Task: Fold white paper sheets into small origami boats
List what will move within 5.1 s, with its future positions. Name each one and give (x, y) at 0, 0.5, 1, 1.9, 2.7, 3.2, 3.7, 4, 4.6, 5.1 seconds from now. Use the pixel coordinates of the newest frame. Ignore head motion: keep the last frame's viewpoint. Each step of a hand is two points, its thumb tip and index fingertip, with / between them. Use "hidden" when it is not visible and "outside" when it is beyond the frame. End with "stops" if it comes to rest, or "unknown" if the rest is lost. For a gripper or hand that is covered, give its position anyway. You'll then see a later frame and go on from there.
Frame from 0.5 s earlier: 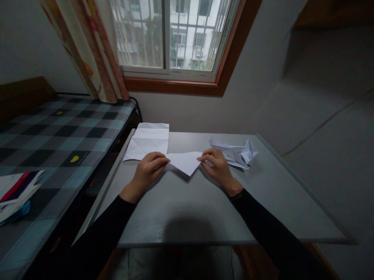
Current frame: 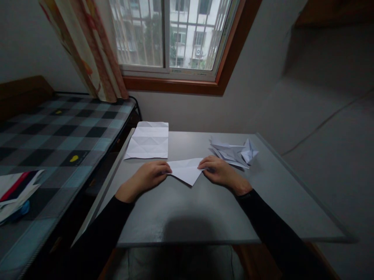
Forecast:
white paper folded into a boat: (187, 170) (187, 174) (187, 174) (186, 181) (186, 182) (185, 171) (184, 166) stops
left hand: (166, 174)/(172, 174) (166, 172)/(169, 174) (168, 172)/(171, 160) (164, 176)/(169, 176) (170, 178)/(173, 172) (168, 167)/(166, 163) (164, 170)/(168, 171) (162, 169)/(168, 169) (165, 166)/(166, 162) (170, 175)/(168, 173)
right hand: (204, 170)/(198, 171) (201, 170)/(198, 171) (200, 170)/(195, 158) (199, 177)/(202, 175) (197, 179)/(195, 173) (202, 165)/(200, 161) (204, 172)/(200, 172) (206, 174)/(198, 172) (205, 173)/(199, 172) (205, 171)/(200, 165)

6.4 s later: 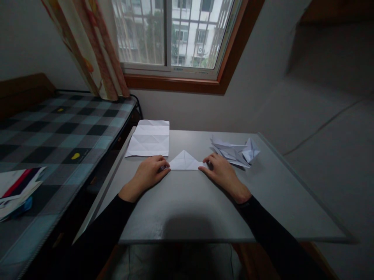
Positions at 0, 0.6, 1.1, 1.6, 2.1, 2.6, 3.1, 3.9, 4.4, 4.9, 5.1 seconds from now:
white paper folded into a boat: (185, 162) (185, 162) (185, 161) (184, 162) (183, 162) (182, 161) (184, 162) (183, 163) (181, 162) (180, 155) (178, 159)
left hand: (169, 169)/(168, 169) (169, 169)/(168, 169) (169, 169)/(168, 169) (169, 169)/(168, 169) (168, 169)/(168, 168) (167, 169)/(167, 170) (166, 169)/(166, 170) (166, 169)/(169, 167) (171, 161)/(172, 160) (182, 166)/(176, 157) (177, 165)/(175, 161)
right hand: (200, 167)/(203, 164) (200, 168)/(204, 164) (200, 168)/(204, 165) (201, 167)/(201, 162) (201, 174)/(193, 168) (200, 180)/(192, 166) (208, 176)/(201, 174) (189, 170)/(190, 160) (190, 167)/(185, 163) (183, 164)/(182, 157) (182, 165)/(181, 159)

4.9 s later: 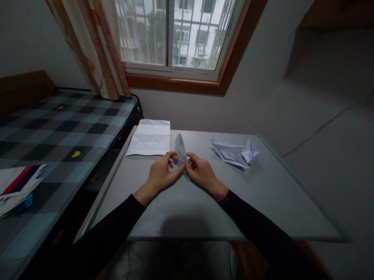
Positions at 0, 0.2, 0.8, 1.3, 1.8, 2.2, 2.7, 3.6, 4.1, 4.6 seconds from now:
white paper folded into a boat: (181, 155) (179, 158) (182, 159) (180, 163) (181, 165) (180, 167) (182, 171) (181, 170) stops
left hand: (183, 166)/(177, 156) (178, 164)/(176, 160) (177, 162)/(173, 167) (169, 160)/(168, 159) (168, 165)/(174, 162) (172, 176)/(178, 172) (172, 168)/(174, 165) (172, 168)/(176, 163) (174, 170)/(175, 158) (174, 166)/(174, 160)
right hand: (184, 164)/(183, 157) (183, 165)/(182, 158) (183, 161)/(188, 164) (190, 161)/(189, 155) (194, 166)/(186, 162) (193, 173)/(182, 171) (191, 167)/(187, 163) (188, 172)/(184, 158) (189, 170)/(189, 168) (191, 165)/(191, 156)

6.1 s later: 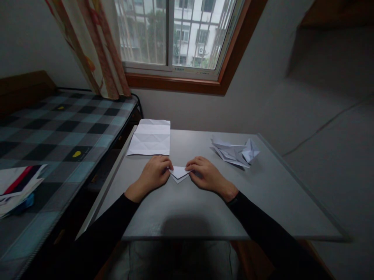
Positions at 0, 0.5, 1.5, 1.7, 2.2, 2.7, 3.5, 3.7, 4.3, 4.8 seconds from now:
white paper folded into a boat: (179, 173) (177, 174) (179, 173) (181, 172) (180, 162) (180, 162) (183, 165) (183, 164) (179, 154) (178, 157)
left hand: (167, 170)/(172, 171) (175, 173)/(175, 167) (171, 179)/(175, 164) (173, 175)/(175, 167) (172, 155)/(174, 160) (172, 155)/(173, 152) (176, 157)/(175, 152) (175, 157)/(172, 150) (180, 158)/(178, 158) (180, 162)/(178, 163)
right hand: (190, 173)/(185, 173) (179, 190)/(176, 167) (188, 184)/(183, 167) (189, 177)/(184, 168) (188, 158)/(185, 158) (184, 167)/(179, 155) (189, 168)/(182, 158) (185, 172)/(182, 157) (184, 163)/(181, 157) (182, 164)/(179, 160)

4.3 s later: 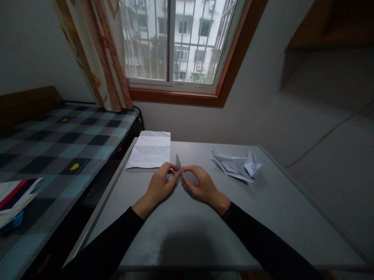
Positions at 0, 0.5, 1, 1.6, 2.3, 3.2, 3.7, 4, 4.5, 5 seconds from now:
white paper folded into a boat: (179, 168) (178, 171) (180, 175) (185, 173) (182, 173) (183, 173) (182, 176) (183, 179) stops
left hand: (180, 172)/(178, 172) (180, 176)/(178, 177) (179, 178)/(175, 176) (176, 172)/(178, 168) (182, 177)/(181, 175) (183, 182)/(177, 185) (180, 174)/(180, 175) (180, 173)/(182, 173) (179, 171)/(179, 175) (177, 171)/(176, 175)
right hand: (184, 177)/(181, 171) (182, 178)/(179, 174) (185, 178)/(182, 171) (193, 172)/(185, 169) (184, 176)/(186, 167) (184, 178)/(184, 174) (185, 175)/(184, 178) (186, 173)/(184, 178) (186, 173)/(186, 178) (188, 173)/(188, 177)

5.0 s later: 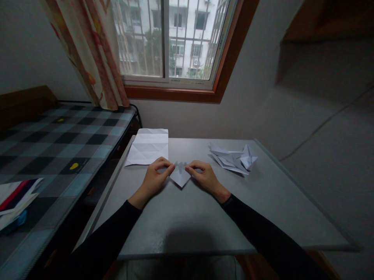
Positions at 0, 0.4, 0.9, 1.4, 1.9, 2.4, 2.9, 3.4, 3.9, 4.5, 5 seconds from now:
white paper folded into a boat: (181, 174) (182, 175) (182, 175) (183, 175) (182, 174) (183, 177) (187, 176) (233, 169) (269, 162) (255, 171) (253, 173)
left hand: (174, 166)/(174, 170) (171, 170)/(172, 171) (167, 182)/(166, 178) (175, 180)/(175, 176) (176, 177)/(174, 176) (177, 177)/(171, 181) (176, 175)/(173, 181) (174, 172)/(173, 178) (174, 173)/(173, 178) (174, 173)/(173, 179) (174, 172)/(174, 171)
right hand: (185, 168)/(186, 172) (190, 169)/(191, 173) (196, 175)/(201, 175) (195, 178)/(197, 174) (192, 176)/(190, 175) (190, 179)/(189, 179) (199, 176)/(199, 178) (243, 179)/(242, 174) (278, 170)/(277, 167) (268, 178)/(266, 173) (258, 177)/(259, 168)

